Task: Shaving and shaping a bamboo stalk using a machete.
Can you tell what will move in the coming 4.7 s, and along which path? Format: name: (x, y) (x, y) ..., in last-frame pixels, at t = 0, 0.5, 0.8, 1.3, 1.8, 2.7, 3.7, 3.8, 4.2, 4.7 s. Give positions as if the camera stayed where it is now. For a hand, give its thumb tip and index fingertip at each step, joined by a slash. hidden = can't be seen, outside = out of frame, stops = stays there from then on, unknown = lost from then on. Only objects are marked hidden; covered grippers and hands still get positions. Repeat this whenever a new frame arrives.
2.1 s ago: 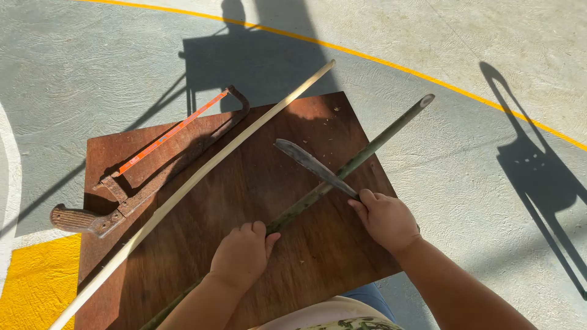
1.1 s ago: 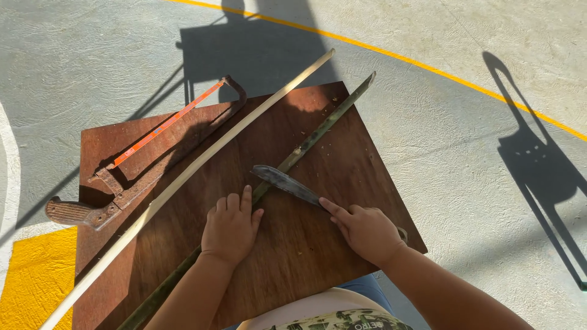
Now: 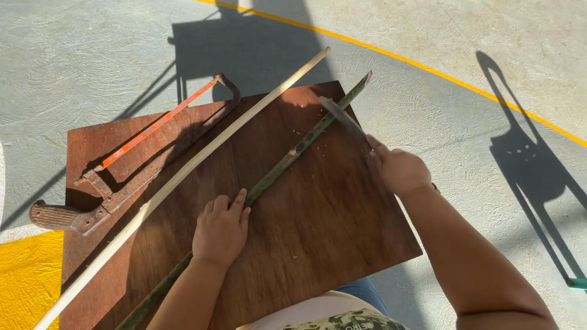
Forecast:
machete: (356, 128) (354, 130) (350, 130) (273, 146) (265, 147) (323, 106) (344, 121) (337, 125) (327, 144) (341, 121)
green bamboo stalk: (257, 191) (261, 190) (261, 189) (250, 195) (223, 223) (253, 213) (238, 213) (232, 218) (275, 202) (282, 178)
pale bamboo strip: (183, 172) (183, 172) (183, 172) (183, 172) (183, 172) (183, 172) (183, 172) (183, 172) (183, 172) (254, 180)
left hand: (248, 210)/(243, 192) (247, 214)/(243, 195) (245, 216)/(240, 198) (243, 215)/(236, 193) (111, 329)/outside (159, 316)/outside (91, 318)/(32, 326) (138, 305)/(87, 287) (270, 221)/(260, 201) (266, 196)/(240, 195)
right hand: (372, 155)/(370, 136) (376, 152)/(370, 136) (374, 152)/(367, 135) (305, 169)/(300, 142) (289, 164)/(290, 151) (345, 129)/(349, 118) (361, 148)/(365, 138) (355, 151)/(360, 140) (347, 162)/(353, 153) (358, 156)/(366, 134)

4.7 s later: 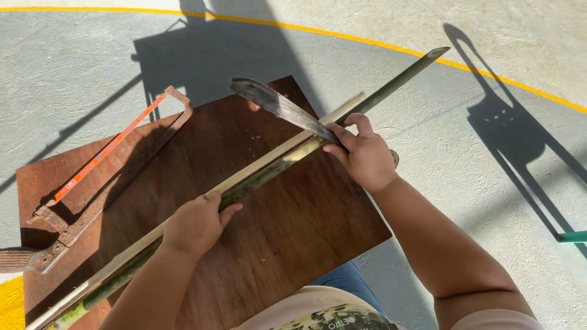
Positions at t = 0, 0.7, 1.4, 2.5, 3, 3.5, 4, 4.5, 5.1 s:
machete: (301, 119) (207, 164) (178, 142) (320, 145) (335, 180) (339, 184) (396, 154) (344, 190) (375, 137)
green bamboo stalk: (249, 184) (251, 206) (246, 212) (262, 205) (266, 210) (267, 210) (283, 200) (275, 203) (268, 196)
pale bamboo strip: (218, 191) (168, 221) (125, 203) (164, 188) stops
left hand: (238, 204)/(212, 207) (253, 217)/(227, 216) (257, 219)/(233, 220) (258, 221)/(233, 224) (261, 226)/(234, 228) (260, 229)/(234, 232) (257, 231)/(231, 233) (256, 226)/(230, 230) (244, 222)/(223, 224)
right hand: (323, 152)/(328, 129) (254, 180)/(253, 160) (218, 159)/(221, 148) (344, 178)/(343, 155) (359, 215)/(352, 192) (370, 215)/(362, 192) (413, 189)/(413, 172) (377, 218)/(370, 196) (383, 178)/(400, 150)

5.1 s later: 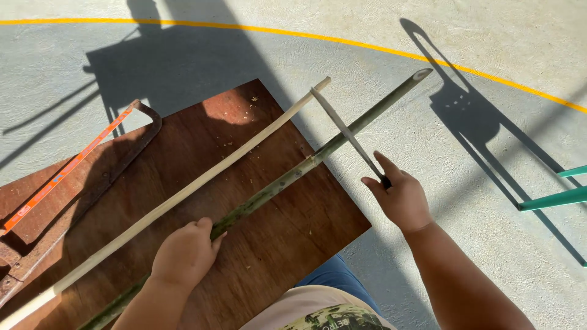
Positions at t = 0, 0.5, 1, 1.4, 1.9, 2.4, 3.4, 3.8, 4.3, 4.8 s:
machete: (353, 141) (282, 181) (253, 202) (283, 158) (268, 198) (286, 156) (291, 153) (264, 195) (282, 156) (245, 176)
green bamboo stalk: (249, 205) (233, 199) (242, 185) (234, 195) (227, 206) (221, 205) (217, 205) (213, 210) (201, 177) (188, 189)
left hand: (225, 234)/(203, 238) (217, 232)/(201, 239) (199, 237)/(182, 243) (192, 244)/(176, 251) (192, 238)/(178, 239) (189, 240)/(177, 240) (189, 238)/(178, 235) (192, 236)/(182, 232) (163, 240)/(153, 241) (170, 227)/(141, 236)
right hand: (363, 181)/(377, 153) (309, 205)/(322, 192) (284, 220)/(301, 208) (305, 187)/(324, 186) (299, 219)/(319, 212) (310, 186)/(325, 187) (313, 189)/(333, 194) (294, 217)/(315, 213) (309, 192)/(323, 187) (277, 203)/(295, 200)

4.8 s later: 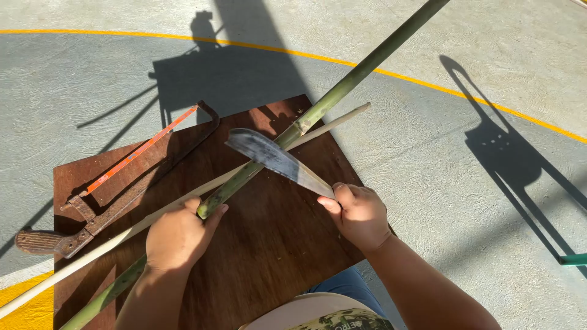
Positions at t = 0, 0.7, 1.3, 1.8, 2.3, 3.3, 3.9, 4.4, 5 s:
machete: (293, 170) (315, 108) (328, 99) (294, 145) (290, 133) (240, 188) (262, 152) (308, 88) (280, 119)
green bamboo stalk: (240, 179) (243, 171) (252, 168) (239, 160) (218, 157) (236, 164) (229, 169) (231, 168) (232, 181)
left hand: (222, 209)/(197, 215) (216, 203)/(202, 212) (219, 199)/(206, 197) (209, 190)/(198, 194) (203, 205)/(192, 204) (221, 197)/(204, 202) (217, 197)/(202, 201) (219, 196)/(205, 203) (226, 212)/(213, 216)
right hand: (320, 197)/(336, 196) (330, 157)/(348, 161) (343, 142)/(365, 147) (326, 164)/(346, 164) (320, 164)/(338, 157) (278, 191)/(299, 187) (302, 166)/(325, 166) (323, 136)/(343, 143) (304, 157)/(323, 157)

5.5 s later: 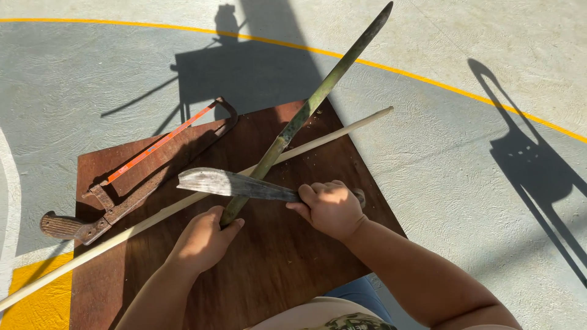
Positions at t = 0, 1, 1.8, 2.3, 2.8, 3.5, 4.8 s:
machete: (257, 189) (312, 128) (320, 120) (290, 167) (299, 161) (378, 82) (279, 171)
green bamboo stalk: (238, 203) (253, 193) (259, 193) (257, 192) (247, 195) (247, 198) (264, 246)
left hand: (242, 220)/(225, 231) (247, 229)/(233, 238) (243, 244)/(231, 249) (242, 240)/(230, 244) (228, 242)/(215, 247) (230, 237)/(217, 240) outside
right hand: (292, 200)/(310, 195) (337, 161)/(343, 179) (338, 153)/(346, 160) (319, 188)/(331, 186) (329, 184)/(344, 182) (389, 109)/(397, 131) (312, 202)/(321, 183)

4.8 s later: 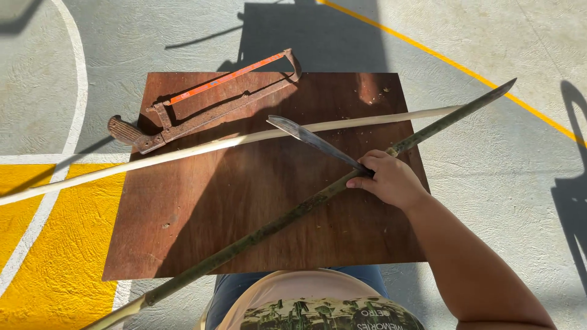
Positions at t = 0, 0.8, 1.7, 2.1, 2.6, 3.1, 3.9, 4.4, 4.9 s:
machete: (326, 148) (522, 133) (403, 190) (386, 199) (375, 205) (401, 195) (352, 184) (382, 167) (396, 152)
green bamboo stalk: (293, 215) (319, 211) (353, 191) (354, 183) (363, 180) (363, 181) (350, 161) (352, 170) (355, 166)
left hand: (50, 323)/(43, 317) (268, 237)/(232, 233) (335, 199)/(319, 194) (352, 188)/(341, 182) (349, 188)/(337, 182) (353, 189)/(331, 181) (324, 179)/(308, 172) (334, 184)/(314, 185) (333, 181)/(313, 183)
right hand: (352, 185)/(364, 170) (515, 166)/(524, 159) (435, 227)/(437, 201) (408, 240)/(407, 214) (406, 237)/(404, 211) (434, 229)/(435, 209) (380, 224)/(378, 197) (398, 199)/(410, 209) (406, 186)/(417, 198)

